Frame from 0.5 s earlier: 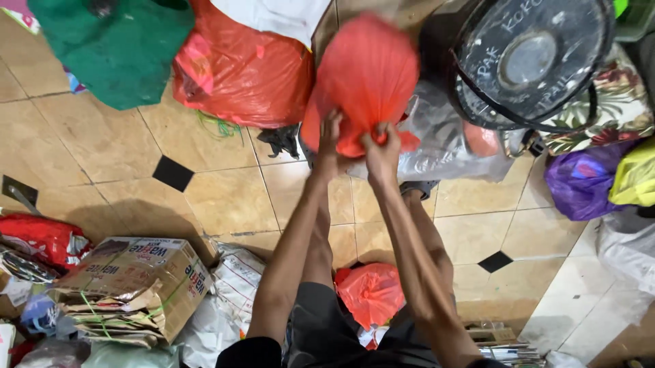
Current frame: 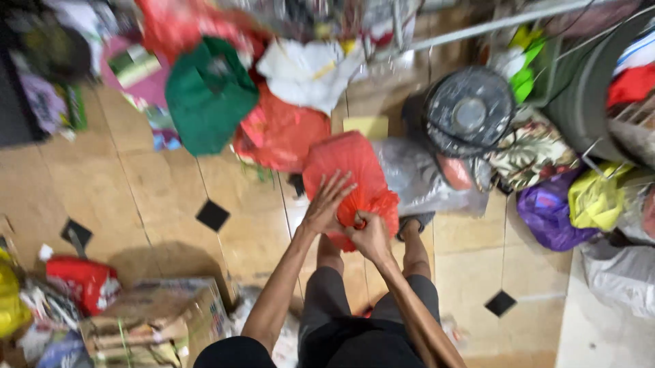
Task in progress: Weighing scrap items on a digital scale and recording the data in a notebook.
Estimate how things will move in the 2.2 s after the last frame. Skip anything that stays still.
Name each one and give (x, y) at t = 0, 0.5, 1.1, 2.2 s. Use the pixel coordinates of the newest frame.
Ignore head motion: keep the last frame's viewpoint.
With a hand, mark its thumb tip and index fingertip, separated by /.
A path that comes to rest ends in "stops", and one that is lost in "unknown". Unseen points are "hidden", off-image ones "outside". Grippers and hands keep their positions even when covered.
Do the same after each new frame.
filled red plastic bag: (348, 187) (346, 231) (240, 357) outside
left hand: (348, 233)/(356, 183) (347, 221)/(342, 212) (244, 328)/(235, 328) outside
right hand: (350, 223)/(363, 225) (346, 280)/(376, 290) outside outside

